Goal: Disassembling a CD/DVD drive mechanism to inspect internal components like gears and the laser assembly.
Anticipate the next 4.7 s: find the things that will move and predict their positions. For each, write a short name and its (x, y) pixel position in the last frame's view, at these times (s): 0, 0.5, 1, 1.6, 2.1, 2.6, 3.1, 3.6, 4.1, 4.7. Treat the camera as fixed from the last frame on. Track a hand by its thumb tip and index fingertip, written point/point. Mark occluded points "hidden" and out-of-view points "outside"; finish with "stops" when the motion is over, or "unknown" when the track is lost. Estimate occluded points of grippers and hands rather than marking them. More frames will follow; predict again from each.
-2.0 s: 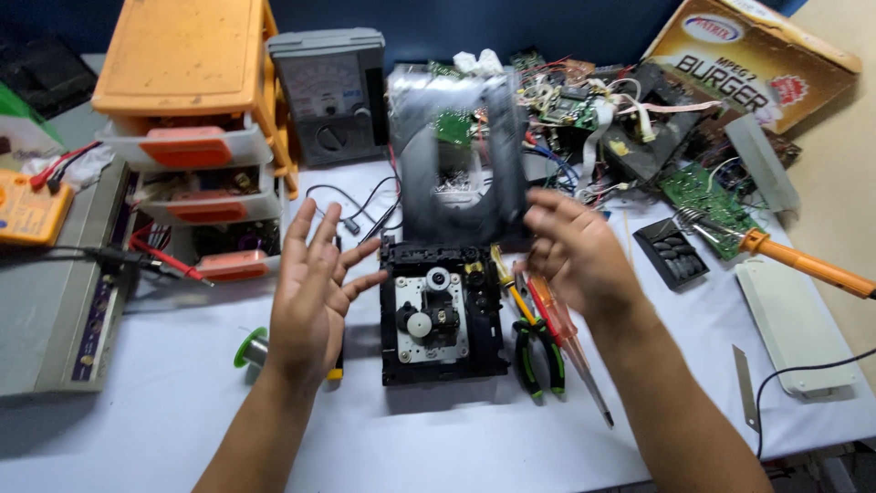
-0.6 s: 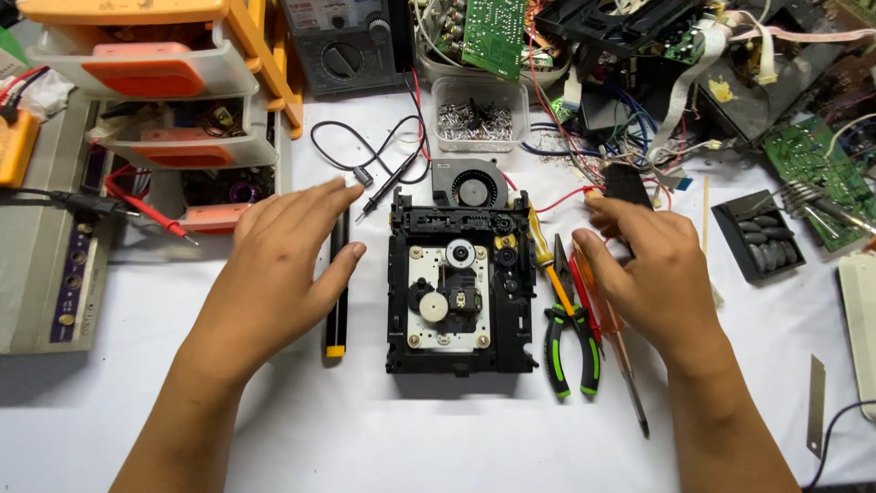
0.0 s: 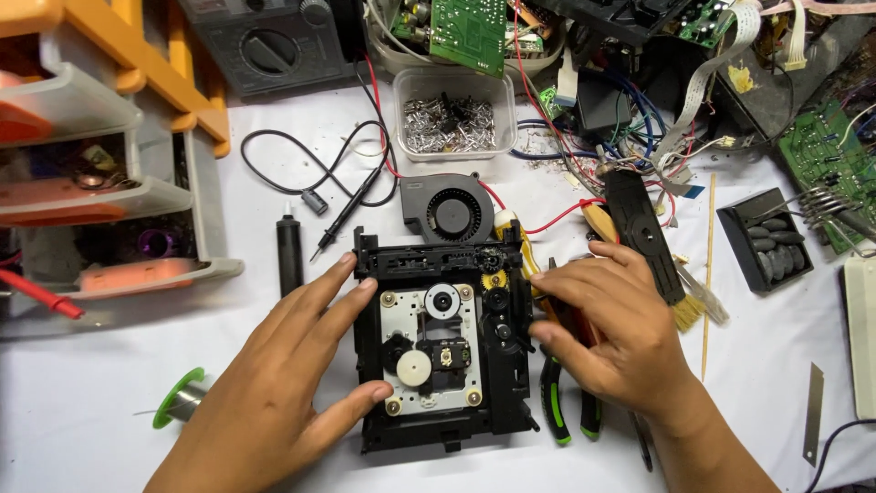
black CD/DVD drive mechanism: (442, 345) (445, 346) (450, 363) (439, 372) stops
left hand: (384, 391)/(372, 286) (376, 379)/(362, 279) (388, 409)/(325, 263) (369, 418)/(336, 267) (368, 419)/(343, 274) (366, 420)/(344, 278) (365, 421)/(345, 278) (365, 420)/(348, 279) (367, 420)/(347, 278) (364, 426)/(347, 286)
right hand: (531, 329)/(538, 288) (517, 366)/(530, 276) (529, 358)/(531, 285) (507, 389)/(516, 308) (478, 389)/(485, 316) (475, 390)/(473, 333) (481, 372)/(474, 322) (477, 375)/(470, 331) (478, 370)/(470, 326) (459, 310)/(474, 276)

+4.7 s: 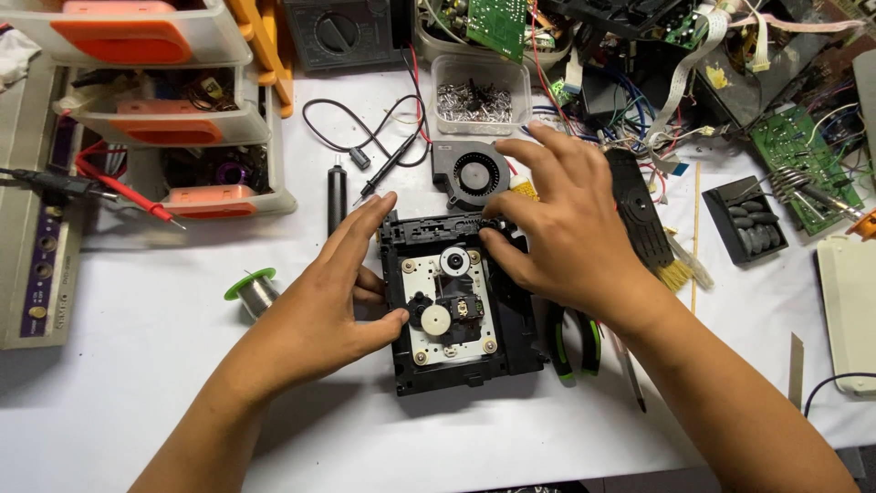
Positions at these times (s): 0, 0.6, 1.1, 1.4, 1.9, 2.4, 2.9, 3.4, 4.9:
right hand: (482, 235)/(496, 207) (501, 165)/(512, 156) outside (545, 222)/(538, 197) (498, 275)/(504, 246) (501, 264)/(497, 243) (503, 266)/(495, 246) (500, 262)/(499, 246) (492, 275)/(519, 275)

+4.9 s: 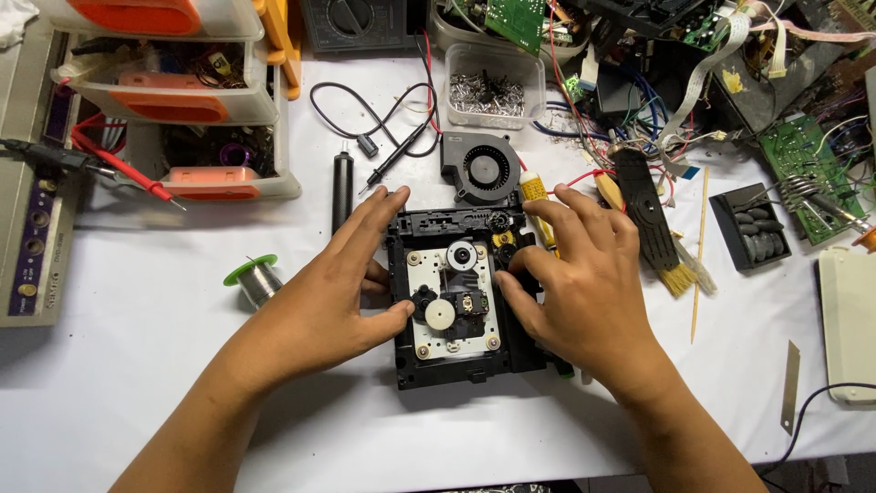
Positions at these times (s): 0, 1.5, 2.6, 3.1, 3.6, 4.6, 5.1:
black CD/DVD drive mechanism: (464, 297) (467, 290) (470, 291) (479, 288) (475, 289) (483, 290) (486, 291)
left hand: (407, 314)/(407, 191) (418, 316)/(411, 197) (417, 314)/(408, 196) (421, 315)/(415, 198) (426, 318)/(414, 200) (434, 320)/(429, 209) (435, 322)/(430, 210)
right hand: (498, 272)/(526, 273) (534, 237)/(532, 241) (545, 301)/(546, 309) (544, 258)/(544, 248) (518, 247)/(526, 231) (512, 251)/(549, 204) (514, 253)/(556, 186)

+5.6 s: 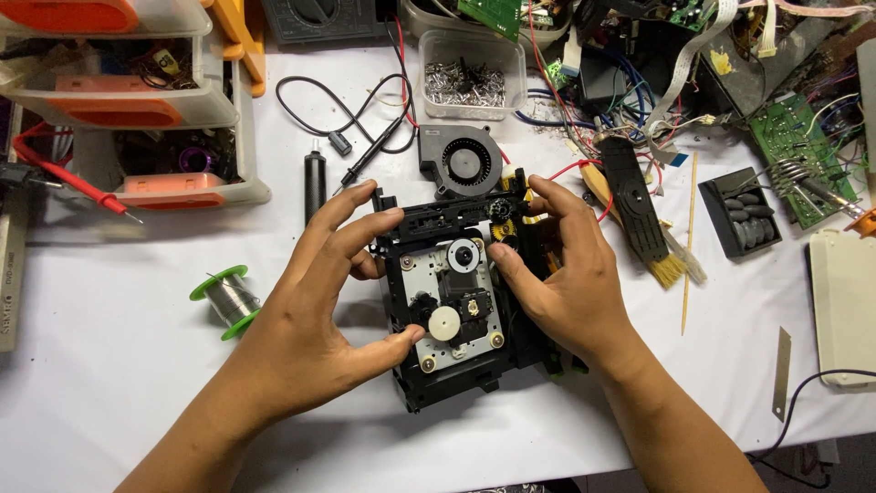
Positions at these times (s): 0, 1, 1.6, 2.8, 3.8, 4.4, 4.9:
black CD/DVD drive mechanism: (465, 297) (469, 302) (468, 300) (474, 382) stops
left hand: (414, 333)/(402, 217) (416, 338)/(404, 226) (409, 334)/(400, 222) (421, 312)/(428, 284) (434, 305)/(434, 286) stops
right hand: (499, 250)/(533, 183) (507, 256)/(545, 181) (508, 263)/(547, 177) (478, 326)/(450, 250) (469, 324)/(442, 256) stops

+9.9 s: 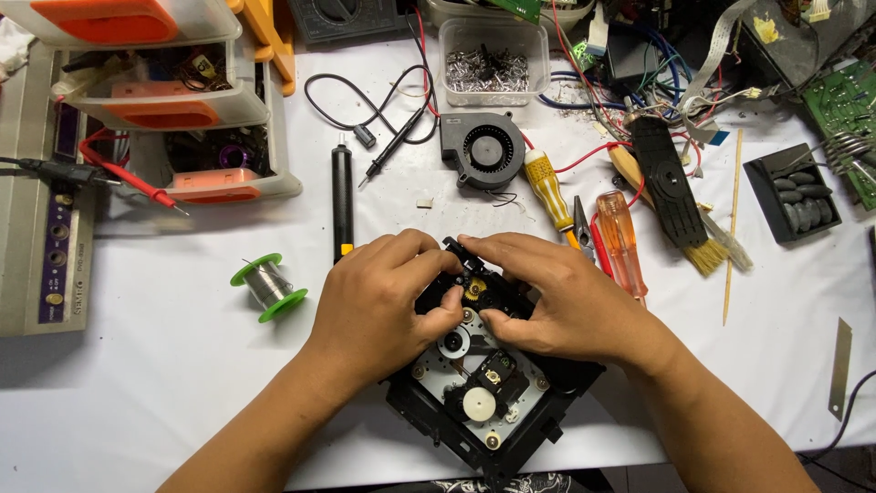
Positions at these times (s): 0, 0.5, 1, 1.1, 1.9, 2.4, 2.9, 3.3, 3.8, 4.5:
left hand: (451, 287)/(449, 270) (452, 287)/(451, 270) (454, 287)/(449, 267) (454, 287)/(449, 267) (458, 288)/(443, 265) (410, 290)/(435, 238) (415, 297)/(442, 241) (415, 297)/(445, 246) (414, 295)/(436, 245) (412, 295)/(433, 245)
right hand: (487, 310)/(461, 241) (485, 312)/(461, 241) (496, 311)/(461, 239) (476, 318)/(460, 240) (490, 310)/(460, 240) (474, 312)/(460, 242) stops

